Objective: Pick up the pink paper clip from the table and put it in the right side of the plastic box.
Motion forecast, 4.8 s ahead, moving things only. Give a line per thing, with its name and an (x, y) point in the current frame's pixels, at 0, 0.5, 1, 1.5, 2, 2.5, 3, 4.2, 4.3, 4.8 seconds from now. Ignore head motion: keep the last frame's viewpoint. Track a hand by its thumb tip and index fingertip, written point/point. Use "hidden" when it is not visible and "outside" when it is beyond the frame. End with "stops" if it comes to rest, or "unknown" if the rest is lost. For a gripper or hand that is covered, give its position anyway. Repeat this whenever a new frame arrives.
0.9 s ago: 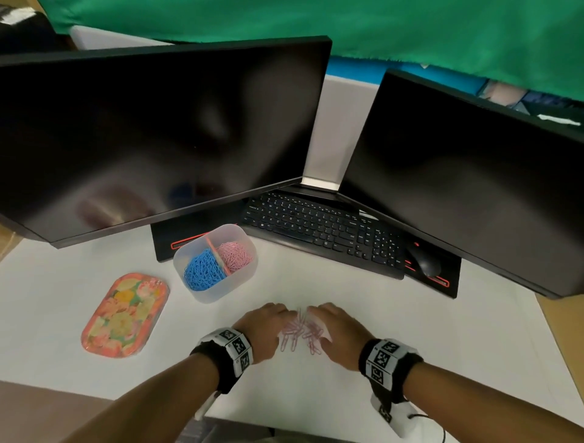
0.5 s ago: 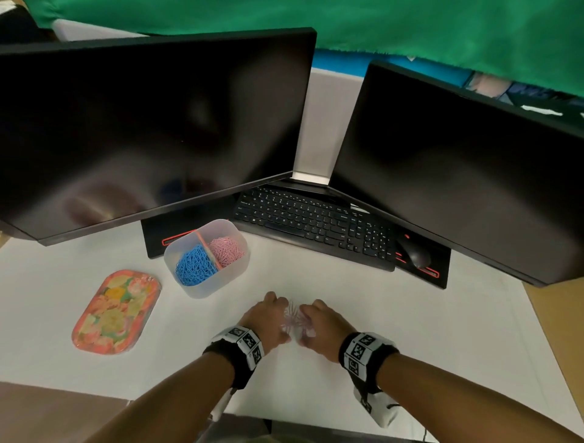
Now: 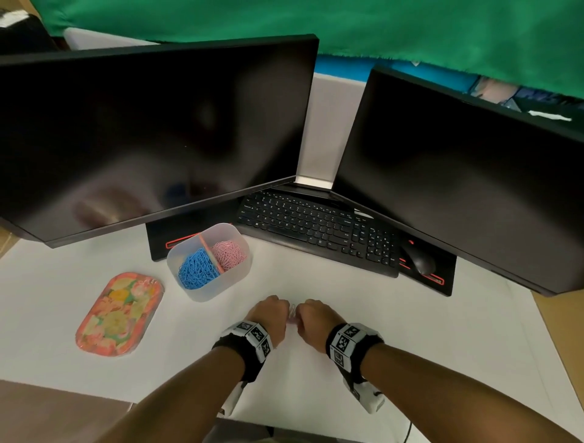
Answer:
bunch of pink paper clips: (292, 314) (293, 310) (267, 267) hidden hidden hidden hidden hidden hidden hidden
pink paper clip: hidden hidden (289, 310) (289, 310) (302, 318) (295, 318) (303, 320) (316, 313) (315, 314) hidden
left hand: (280, 316)/(283, 313) (275, 316)/(275, 313) (235, 243)/(233, 243) (223, 274)/(234, 270) (280, 308)/(273, 297) (272, 309)/(276, 304) (264, 308)/(270, 313) (287, 300)/(287, 306) (294, 305)/(288, 303) (288, 305)/(289, 306)
right hand: (301, 318)/(300, 316) (307, 314)/(303, 315) (270, 273)/(267, 277) (245, 244)/(239, 241) (307, 311)/(296, 306) (309, 317)/(297, 315) (322, 305)/(313, 315) (323, 308)/(316, 307) (324, 310)/(317, 308) (318, 315)/(315, 316)

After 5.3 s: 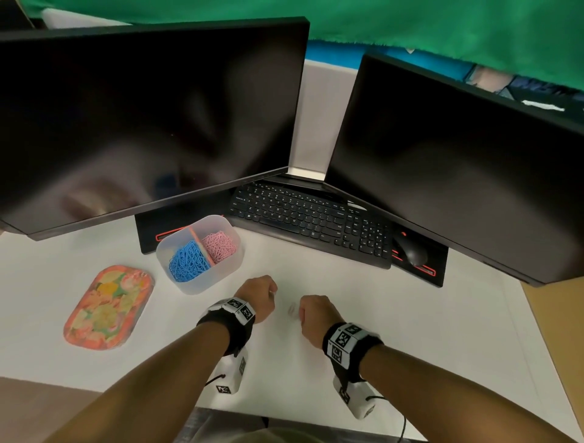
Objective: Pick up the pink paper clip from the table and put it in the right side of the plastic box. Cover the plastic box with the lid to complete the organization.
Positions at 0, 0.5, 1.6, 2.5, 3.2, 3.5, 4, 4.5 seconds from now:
colorful floral lid: (109, 306) (109, 306) (109, 306) (109, 306) (109, 306) (126, 300) (148, 245) (212, 238)
left hand: (269, 288)/(274, 285) (263, 286)/(269, 291) (263, 310)/(264, 302) (262, 285)/(266, 284) (197, 231)/(210, 226) (140, 283)/(108, 263) (156, 279)/(117, 229) (209, 274)/(204, 218)
right hand: (309, 318)/(301, 317) (303, 308)/(293, 306) (295, 314)/(283, 304) (279, 289)/(273, 294) (223, 224)/(216, 221) (232, 227)/(230, 221) (227, 222)/(228, 233) (229, 232)/(228, 233)

